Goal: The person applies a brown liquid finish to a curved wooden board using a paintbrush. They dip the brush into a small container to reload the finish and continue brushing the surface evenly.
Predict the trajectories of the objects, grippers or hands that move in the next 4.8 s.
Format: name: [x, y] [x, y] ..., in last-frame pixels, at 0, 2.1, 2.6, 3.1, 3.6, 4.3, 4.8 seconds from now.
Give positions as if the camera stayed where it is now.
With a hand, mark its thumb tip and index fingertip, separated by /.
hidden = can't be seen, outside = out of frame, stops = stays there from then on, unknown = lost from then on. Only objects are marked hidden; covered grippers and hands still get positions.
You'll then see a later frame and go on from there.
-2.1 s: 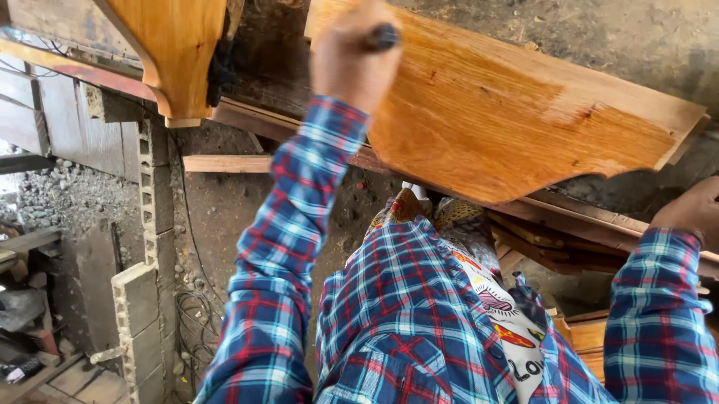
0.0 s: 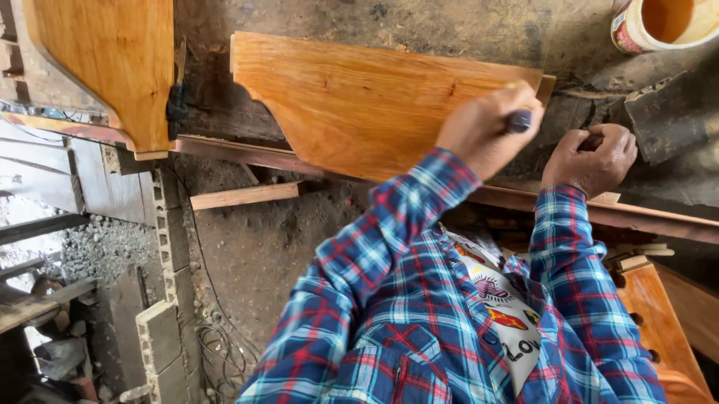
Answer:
paintbrush with yellow and dark blue handle: [519, 109] [297, 96] [268, 105] [239, 76] [463, 99] [340, 56] [524, 75]
left hand: [518, 108]/[517, 119] [314, 97]/[309, 84] [280, 106]/[278, 99] [247, 62]/[248, 58] [479, 103]/[478, 97] [348, 46]/[344, 47] [547, 72]/[538, 79]

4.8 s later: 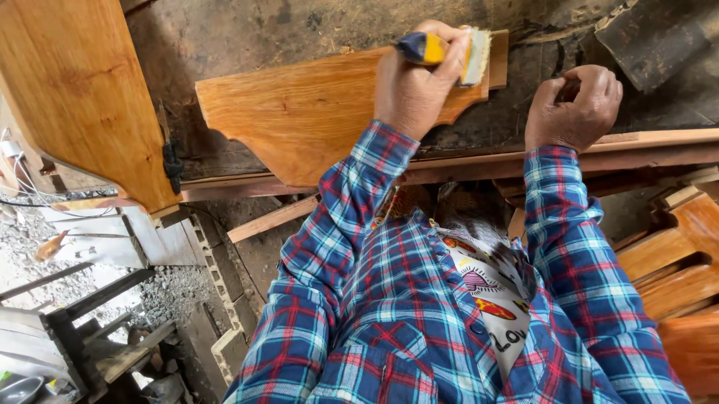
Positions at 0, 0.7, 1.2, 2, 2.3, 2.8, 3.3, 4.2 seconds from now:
paintbrush with yellow and dark blue handle: [444, 52] [352, 54] [413, 43] [437, 41] [334, 71] [434, 104] [310, 145] [293, 182]
left hand: [464, 42]/[461, 50] [363, 43]/[350, 63] [425, 32]/[429, 40] [447, 33]/[446, 35] [340, 57]/[339, 64] [445, 93]/[447, 98] [311, 135]/[313, 137] [293, 173]/[297, 175]

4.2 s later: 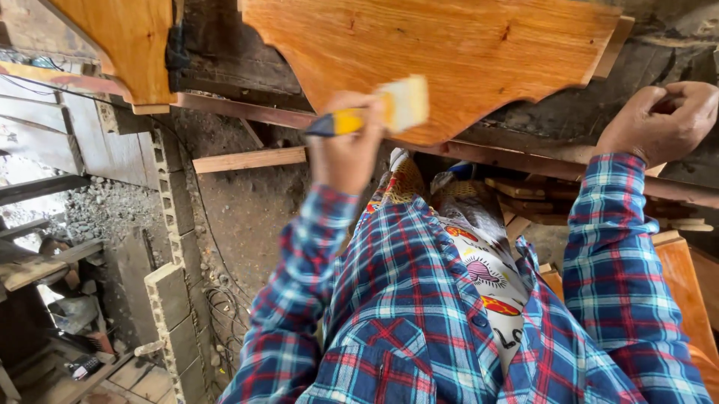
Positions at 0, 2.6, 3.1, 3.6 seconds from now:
paintbrush with yellow and dark blue handle: [368, 114] outside outside [460, 30]
left hand: [375, 104]/[374, 108] outside outside [474, 26]/[477, 31]

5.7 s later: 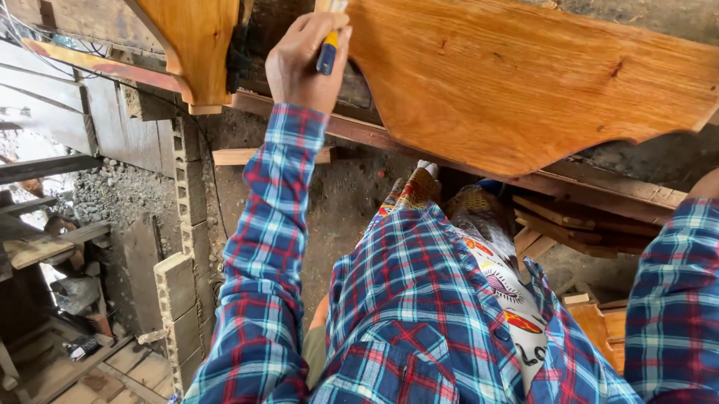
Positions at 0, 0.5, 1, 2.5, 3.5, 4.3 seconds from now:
paintbrush with yellow and dark blue handle: [333, 34] [381, 119] [403, 135] [328, 5] [576, 109] [532, 16]
left hand: [343, 27]/[346, 24] [396, 127]/[396, 124] [414, 141]/[417, 141] [341, 3]/[343, 11] [563, 113]/[586, 100] [539, 18]/[541, 17]

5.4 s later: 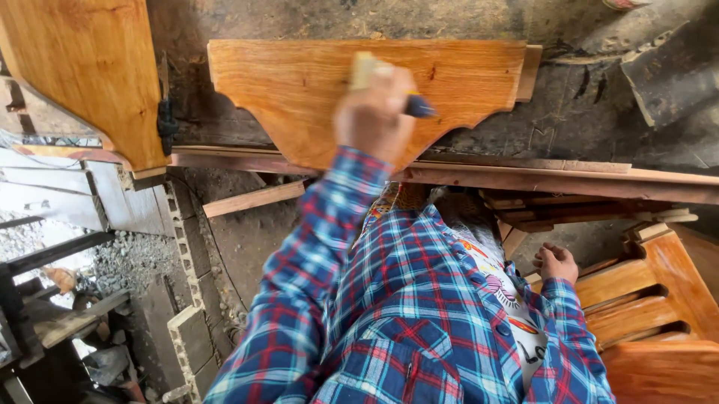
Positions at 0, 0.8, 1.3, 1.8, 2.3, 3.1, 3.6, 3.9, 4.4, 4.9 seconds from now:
paintbrush with yellow and dark blue handle: [391, 90] [170, 82] [327, 116] [186, 112] [305, 153] [243, 155] [274, 158] [184, 104] [191, 56] [186, 27]
left hand: [392, 98]/[404, 89] [173, 70]/[173, 87] [334, 114]/[333, 119] [190, 105]/[191, 106] [312, 159]/[310, 157] [243, 149]/[248, 147] [268, 150]/[273, 151] [195, 104]/[187, 94] [199, 48]/[204, 45] [192, 18]/[191, 32]
right hand: [544, 247]/[542, 246] [513, 226]/[513, 223] [485, 233]/[489, 230] [474, 224]/[486, 221] [467, 239]/[476, 236] [491, 223]/[496, 220] [518, 156]/[524, 149] [538, 115]/[549, 76] [530, 114]/[537, 71] [523, 109]/[524, 70]

